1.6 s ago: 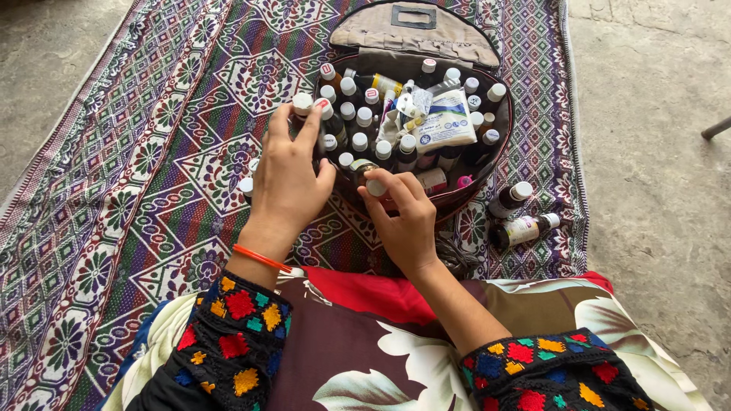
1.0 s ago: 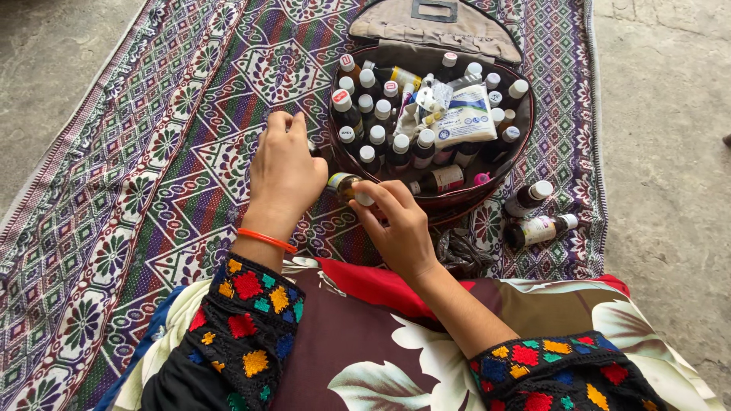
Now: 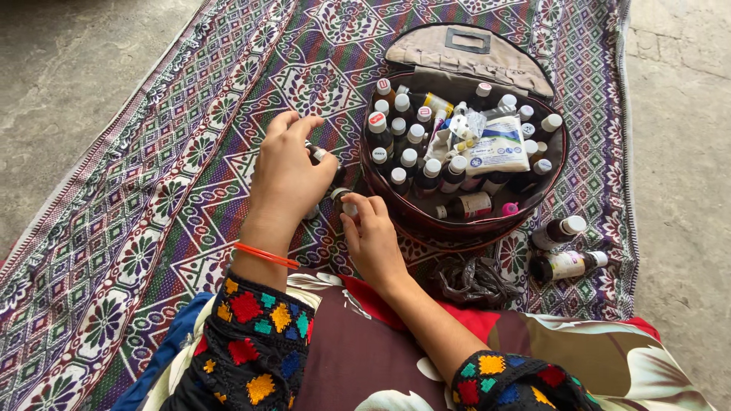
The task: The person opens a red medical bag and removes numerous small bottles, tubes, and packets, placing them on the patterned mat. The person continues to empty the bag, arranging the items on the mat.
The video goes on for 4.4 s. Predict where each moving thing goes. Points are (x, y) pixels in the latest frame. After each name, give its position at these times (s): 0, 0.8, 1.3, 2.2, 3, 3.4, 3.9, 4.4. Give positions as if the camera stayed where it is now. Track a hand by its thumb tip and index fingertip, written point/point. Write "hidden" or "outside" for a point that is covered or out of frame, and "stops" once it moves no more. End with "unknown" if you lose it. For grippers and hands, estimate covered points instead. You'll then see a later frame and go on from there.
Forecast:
bottle with yellow-green and blue label: (343, 201) (329, 224) stops
bottle with red and white label: (469, 207) (469, 207) (449, 210) (450, 207) (442, 198) (393, 222) (369, 243) (367, 239)
amber bottle with orange label: (400, 183) (400, 183) (400, 183) (413, 172) (368, 151) (344, 170) (337, 243) (345, 242)
left hand: (326, 156)/(318, 119) (357, 174)/(357, 144) (404, 216)/(409, 184) (441, 201)/(425, 167) (401, 163)/(390, 155) (381, 168)/(367, 191) (360, 215)/(332, 213) (360, 223)/(345, 209)
right hand: (343, 216)/(344, 197) (474, 189)/(471, 182) (457, 217)/(443, 202) (438, 212)/(445, 192) (456, 191)/(459, 173) (398, 212)/(396, 201) (371, 240)/(376, 224) (373, 246)/(368, 217)

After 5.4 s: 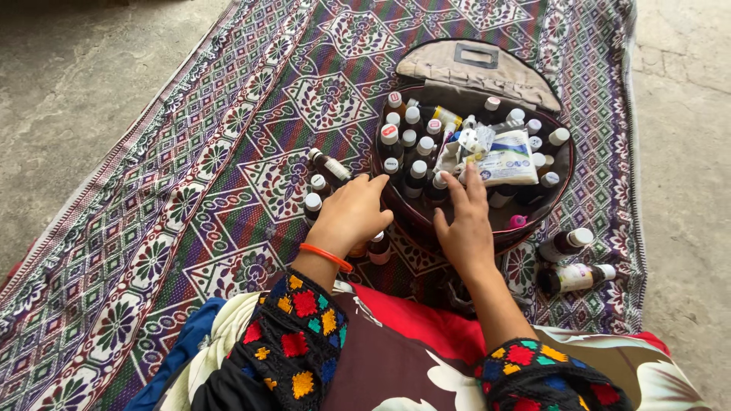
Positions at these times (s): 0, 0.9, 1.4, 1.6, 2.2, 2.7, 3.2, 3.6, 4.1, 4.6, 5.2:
dark syrup bottle with white cap: (437, 188) (448, 212) (452, 201) (438, 189) (389, 171) (363, 164) (334, 153) (335, 157) (346, 179) hidden hidden
dark bottle with pale pink label: (468, 193) (468, 193) (468, 193) (468, 193) (468, 193) (473, 208) (454, 205) (452, 175) (381, 188) (371, 196) (372, 205)
left hand: (387, 213)/(383, 177) (388, 216)/(389, 183) (399, 220)/(401, 185) (431, 231)/(429, 167) (418, 186)/(402, 165) (383, 173)/(370, 154) (349, 149)/(338, 139) (351, 154)/(343, 141) (346, 180)/(349, 168) (345, 194)/(351, 176) (355, 196)/(363, 181)
right hand: (436, 211)/(444, 170) (436, 207)/(447, 196) (446, 193)/(463, 184) (432, 183)/(448, 170) (476, 211)/(482, 197) (468, 229)/(487, 211) (448, 226)/(466, 213) (440, 196)/(461, 173) (377, 214)/(391, 179) (376, 226)/(377, 195) (375, 220)/(379, 209)

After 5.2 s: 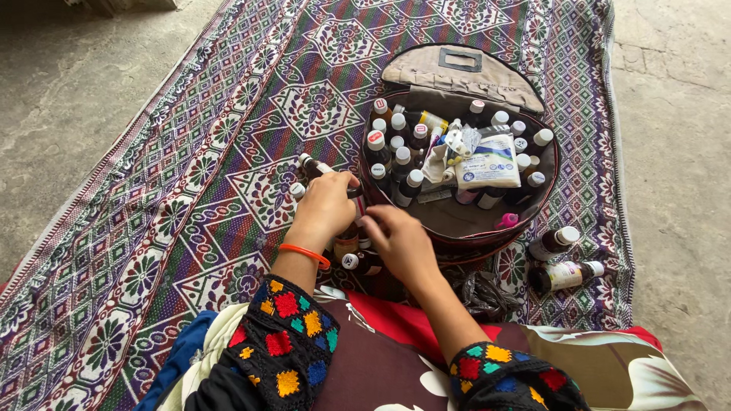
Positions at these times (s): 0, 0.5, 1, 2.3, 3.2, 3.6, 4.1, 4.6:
brown bottle with green label: (379, 178) (379, 178) (382, 176) (410, 156) (416, 170) (368, 198) (384, 207) (374, 228)
dark bottle with white label: (408, 188) (408, 188) (406, 188) (436, 208) (409, 263) (519, 251) (570, 287) (551, 294)
left hand: (345, 200)/(353, 184) (377, 206)/(388, 181) (382, 213)/(387, 179) (420, 199)/(425, 149) (431, 191)/(401, 143) (390, 199)/(367, 185) (397, 212)/(371, 190) (377, 229)/(348, 203)
right hand: (365, 223)/(370, 212) (404, 210)/(413, 167) (400, 211)/(393, 172) (456, 191)/(454, 180) (399, 226)/(405, 191) (515, 223)/(528, 203) (573, 281)/(585, 262) (545, 288)/(560, 256)

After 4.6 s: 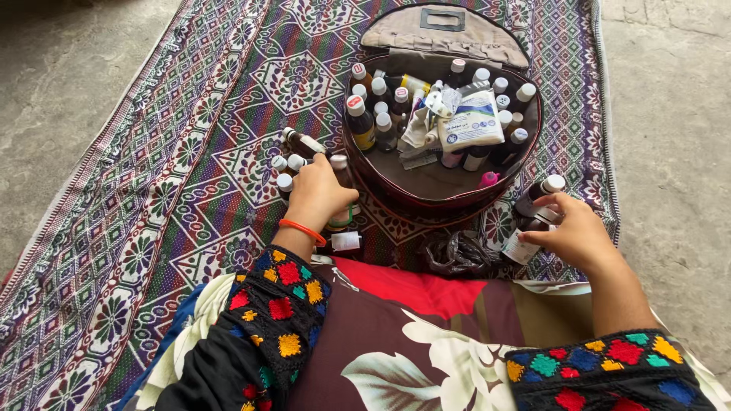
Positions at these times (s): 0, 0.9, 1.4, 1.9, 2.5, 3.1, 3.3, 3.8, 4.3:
brown bottle with green label: (343, 188) (355, 211) (358, 218) (374, 200) (323, 144) (319, 147) (322, 146) (326, 138) (323, 129)
dark bottle with white label: (525, 243) (498, 231) (494, 234) (495, 229) (492, 229) (493, 233) (491, 232) (487, 227) (487, 227)
left hand: (352, 193)/(323, 170) (345, 196)/(341, 182) (369, 203)/(354, 181) (384, 204)/(371, 185) (324, 136)/(306, 137) (324, 152)/(309, 146) (320, 168)/(313, 155) (335, 167)/(331, 152) (353, 160)/(357, 144)
right hand: (522, 239)/(538, 206) (520, 225)/(533, 202) (494, 225)/(501, 204) (486, 231)/(487, 209) (477, 235)/(479, 213) (478, 240)/(479, 217) (477, 244)/(478, 219) (480, 215)/(477, 200) (454, 164)/(467, 128)

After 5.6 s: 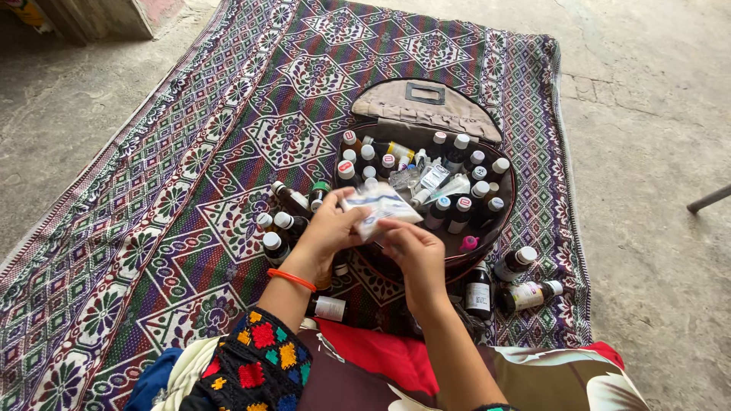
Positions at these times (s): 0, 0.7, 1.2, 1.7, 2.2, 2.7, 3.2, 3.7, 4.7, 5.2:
white and blue packet: (380, 209) (364, 202) (365, 202) (363, 204) (361, 206) (368, 224) (368, 191) (334, 192) (416, 296) (426, 299)
white cloth: (403, 200) (403, 200) (414, 194) (419, 208) (419, 226) (400, 227) (360, 224) (330, 229) (373, 289) (376, 301)
left hand: (367, 207)/(355, 191) (352, 209)/(358, 193) (353, 209)/(358, 193) (351, 212)/(358, 194) (351, 214)/(358, 197) (372, 202)/(383, 218) (364, 207)/(361, 201) (337, 212)/(324, 199) (356, 272)/(390, 253) (366, 283)/(384, 275)
right hand: (393, 232)/(382, 224) (383, 220)/(396, 197) (393, 220)/(417, 203) (417, 223)/(432, 207) (439, 224)/(445, 217) (427, 218)/(429, 208) (374, 227)/(376, 213) (319, 261)/(338, 210) (432, 283)/(432, 281) (450, 280)/(450, 282)

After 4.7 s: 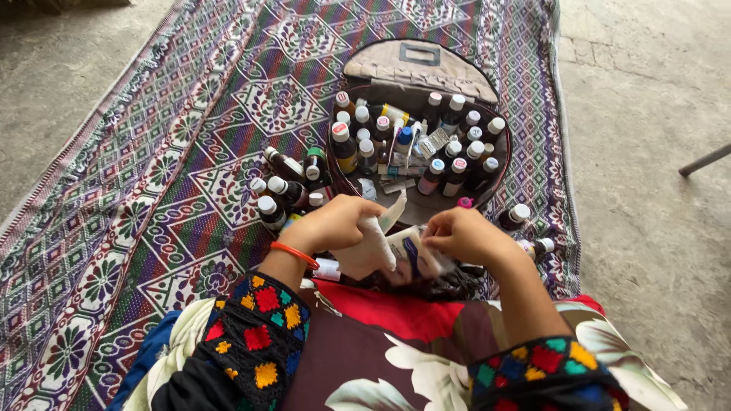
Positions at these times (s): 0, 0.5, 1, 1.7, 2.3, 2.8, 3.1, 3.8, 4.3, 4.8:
white cloth: (369, 249) (372, 259) (362, 262) stops
left hand: (353, 233)/(386, 215) (362, 243)/(379, 235) (353, 231)/(372, 231) (357, 214)/(378, 190) (353, 225)/(373, 206) (353, 225)/(376, 207) (352, 224)/(376, 207) (354, 228)/(376, 208) (355, 229)/(376, 207) (356, 224)/(375, 201)
right hand: (427, 242)/(427, 240) (445, 239)/(445, 242) (415, 247)/(406, 247) (408, 216)/(411, 198) (390, 219)/(393, 167) (391, 196)/(391, 165) (388, 202)/(388, 171) (388, 203)/(387, 175) (391, 198)/(386, 179) (409, 173)/(414, 156)

